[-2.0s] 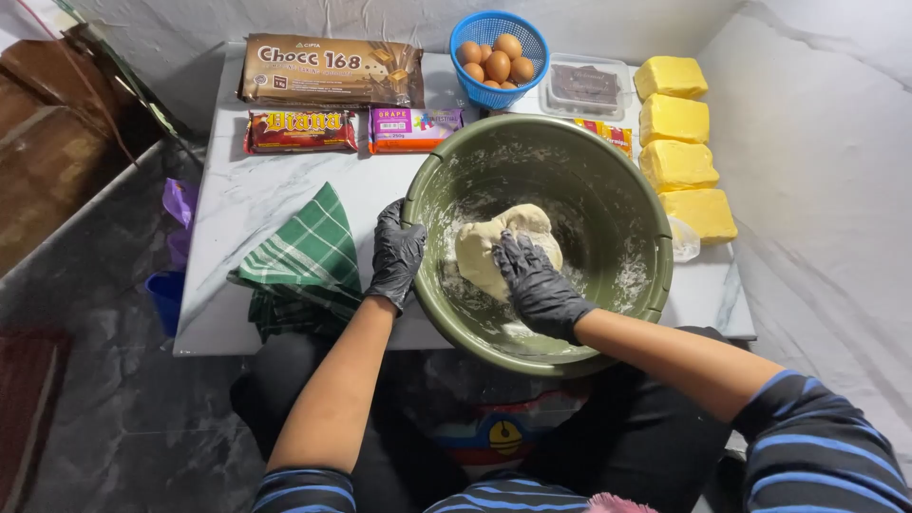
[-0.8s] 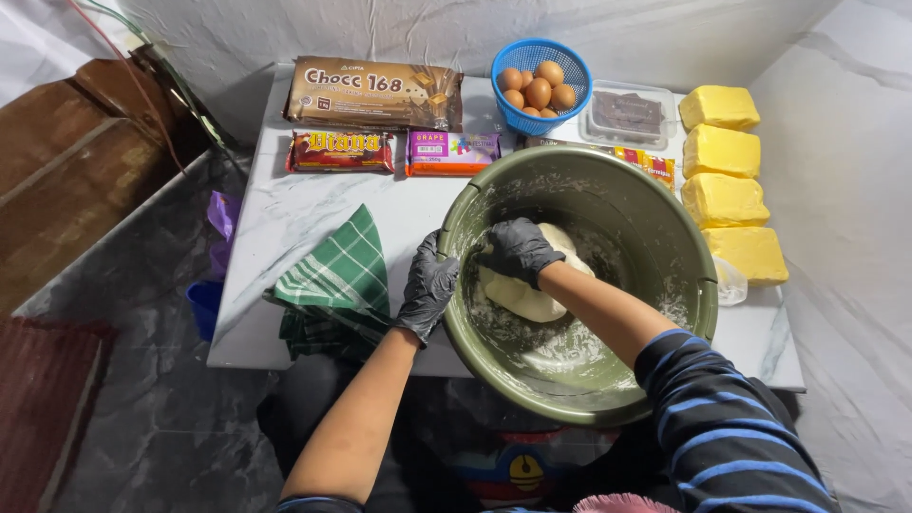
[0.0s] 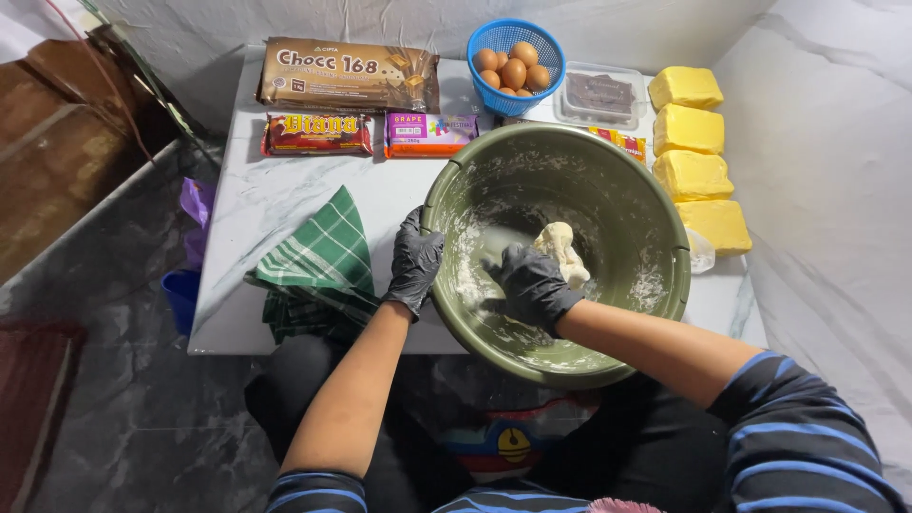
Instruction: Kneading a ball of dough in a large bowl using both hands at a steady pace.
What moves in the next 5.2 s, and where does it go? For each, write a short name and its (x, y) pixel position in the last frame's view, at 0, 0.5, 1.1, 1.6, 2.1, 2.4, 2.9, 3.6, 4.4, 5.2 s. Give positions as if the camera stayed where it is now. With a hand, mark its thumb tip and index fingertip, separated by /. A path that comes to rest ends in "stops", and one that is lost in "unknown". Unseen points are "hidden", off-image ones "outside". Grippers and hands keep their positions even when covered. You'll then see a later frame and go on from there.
ball of pale dough: (553, 262) (538, 262) (521, 245) (534, 253) (551, 282) (542, 276) (527, 257) (513, 267) (520, 291) (500, 260)
left hand: (448, 224)/(437, 198) (447, 233)/(435, 213) (452, 220)/(433, 199) (448, 224)/(435, 201) (447, 227)/(435, 204) (452, 226)/(440, 203) (448, 235)/(438, 218) (442, 250)/(409, 219) (444, 233)/(433, 205) (443, 248)/(434, 221)
right hand: (484, 310)/(484, 259) (484, 307)/(508, 285) (460, 246)/(478, 232) (505, 243)/(517, 240) (528, 308)/(545, 307) (515, 300)/(539, 296) (483, 270)/(498, 261) (504, 170)/(515, 193) (480, 287)/(479, 267) (467, 221)/(482, 223)

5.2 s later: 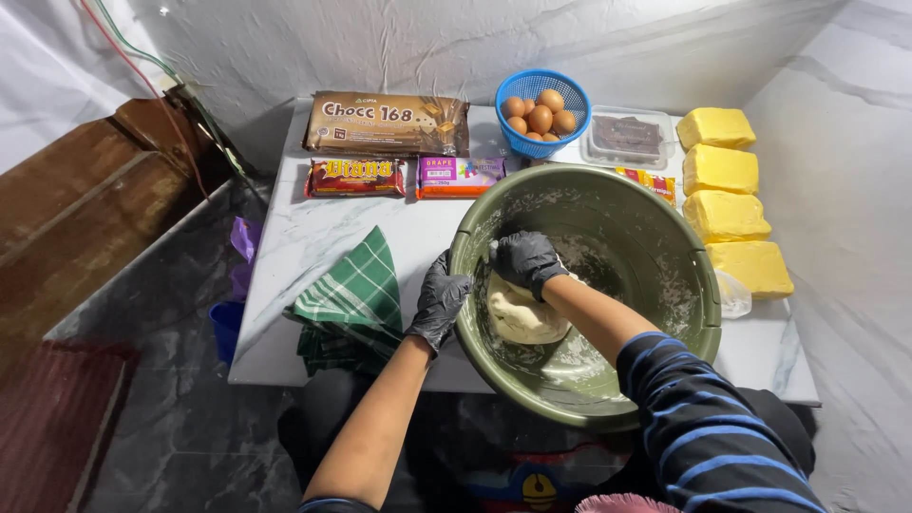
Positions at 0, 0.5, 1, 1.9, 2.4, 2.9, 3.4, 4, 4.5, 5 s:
ball of pale dough: (529, 302) (535, 335) (552, 339) (529, 296) (536, 297) (499, 331) (518, 310) (530, 301) (538, 300) (543, 317)
left hand: (473, 289)/(465, 262) (473, 275)/(461, 246) (470, 275)/(461, 244) (471, 280)/(462, 258) (477, 271)/(463, 246) (477, 276)/(466, 251) (483, 273)/(469, 252) (485, 270)/(473, 247) (475, 277)/(464, 253) (468, 295)/(461, 272)
right hand: (497, 263)/(511, 265) (510, 276)/(524, 284) (507, 374)/(497, 314) (488, 248)/(506, 252) (569, 227)/(574, 255) (488, 332)/(490, 290) (478, 271)/(496, 266) (493, 248)/(508, 246) (529, 291)/(542, 297) (504, 311)/(527, 325)

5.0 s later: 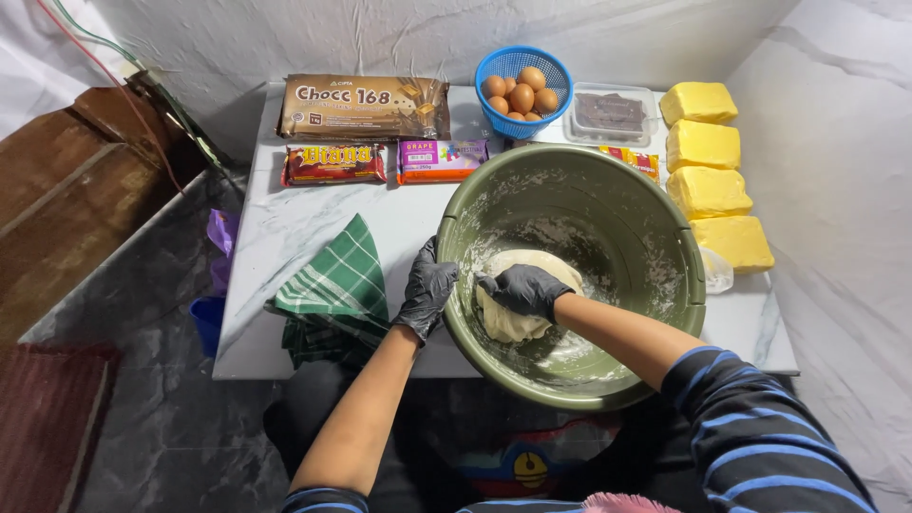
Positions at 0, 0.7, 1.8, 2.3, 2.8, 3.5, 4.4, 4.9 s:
ball of pale dough: (524, 295) (518, 279) (534, 317) (514, 274) (532, 322) (527, 308) (530, 264) (506, 289)
left hand: (452, 277)/(445, 253) (456, 257)/(440, 232) (454, 260)/(445, 235) (459, 262)/(443, 235) (456, 255)/(444, 231) (462, 262)/(449, 239) (465, 254)/(446, 231) (461, 252)/(449, 229)
right hand: (486, 290)/(509, 303) (473, 230)/(484, 243) (504, 321)/(518, 301) (483, 234)/(496, 228) (489, 272)/(506, 279) (492, 324)/(506, 290) (574, 230)/(580, 245) (525, 244)/(531, 261)

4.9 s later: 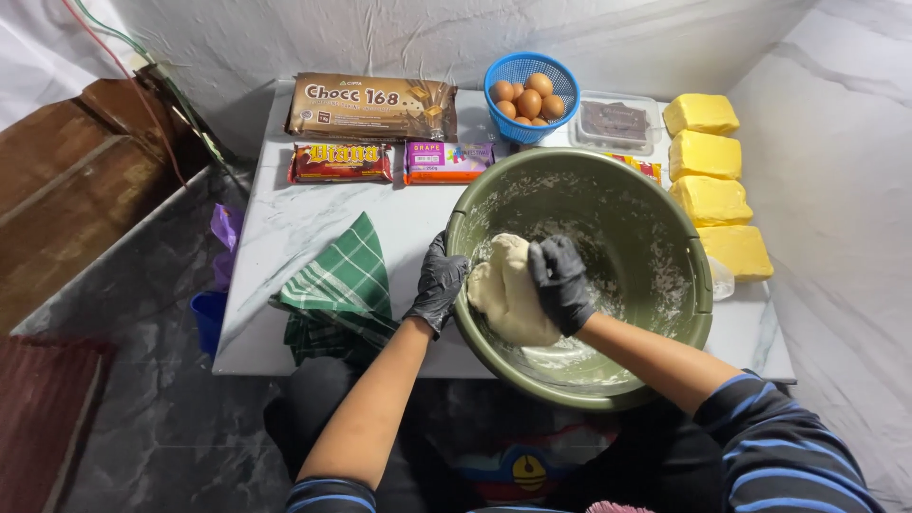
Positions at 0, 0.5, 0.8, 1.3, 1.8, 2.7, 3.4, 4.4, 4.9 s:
ball of pale dough: (514, 292) (504, 297) (504, 274) (507, 275) (512, 321) (512, 279) (521, 258) (555, 249) (522, 313)
right hand: (535, 248)/(540, 264) (480, 264)/(498, 270) (478, 218)/(494, 236) (506, 191)/(510, 212) (489, 299)/(498, 295) (497, 239)/(519, 242) (504, 313)/(479, 291) (574, 213)/(576, 241) (543, 286)/(546, 301)

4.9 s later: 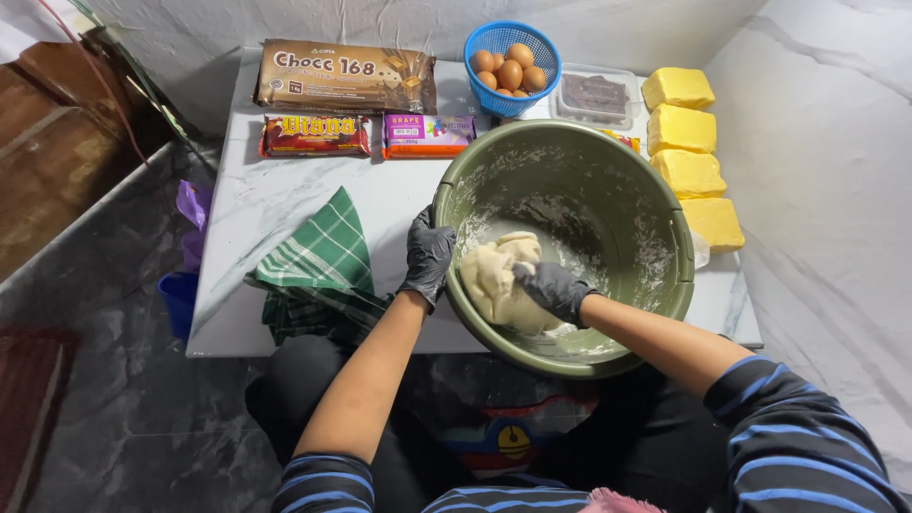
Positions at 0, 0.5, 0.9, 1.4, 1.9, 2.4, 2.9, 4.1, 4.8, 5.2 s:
ball of pale dough: (507, 282) (496, 258) (501, 241) (503, 272) (492, 284) (499, 266) (514, 252) (535, 253) (533, 244) (535, 278)
large green plastic bowl: (563, 248) (566, 249) (561, 248) (563, 248) (562, 247) (564, 248) (565, 251) (563, 251) (564, 244) (580, 281)
left hand: (452, 226)/(443, 204) (458, 234)/(446, 213) (453, 228)/(441, 205) (448, 228)/(438, 204) (450, 231)/(442, 203) (454, 228)/(445, 204) (462, 228)/(446, 207) (449, 232)/(440, 210) (454, 235)/(437, 207) (467, 247)/(463, 218)
right hand: (529, 254)/(531, 270) (490, 225)/(509, 232) (509, 189)/(514, 200) (505, 192)/(511, 220) (495, 317)/(492, 261) (483, 200)/(502, 216) (448, 252)/(456, 243) (513, 235)/(532, 226) (535, 204)/(553, 213) (513, 250)/(524, 249)

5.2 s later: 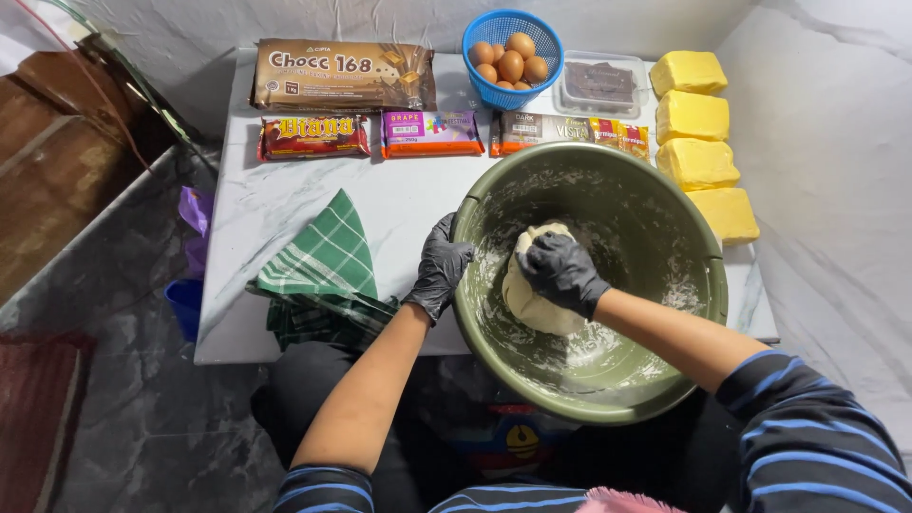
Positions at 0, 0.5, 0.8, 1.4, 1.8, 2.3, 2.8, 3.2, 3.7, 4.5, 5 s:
ball of pale dough: (543, 282) (535, 280) (530, 274) (580, 304) (598, 296) (559, 270) (554, 244) (582, 273) (576, 265) (549, 247) (536, 262)
large green plastic bowl: (590, 282) (590, 288) (588, 281) (584, 281) (583, 285) (580, 278) (581, 256) (579, 254) (581, 256) (574, 238) (576, 243)
left hand: (473, 250)/(468, 219) (457, 256)/(454, 238) (456, 263)/(454, 244) (468, 239)/(468, 206) (468, 237)/(467, 206) (455, 246)/(453, 221) (466, 252)/(448, 220) (468, 253)/(451, 219) (469, 258)/(446, 224) (471, 248)/(447, 220) (470, 230)/(439, 211)
right hand: (519, 254)/(531, 252) (485, 255)/(500, 253) (496, 230)/(510, 224) (582, 272)/(602, 266) (551, 336)/(558, 309) (504, 283)/(518, 267) (491, 221)/(510, 219) (529, 284)/(545, 271) (523, 318)/(527, 278) (569, 188)/(575, 201) (585, 208)/(587, 235)

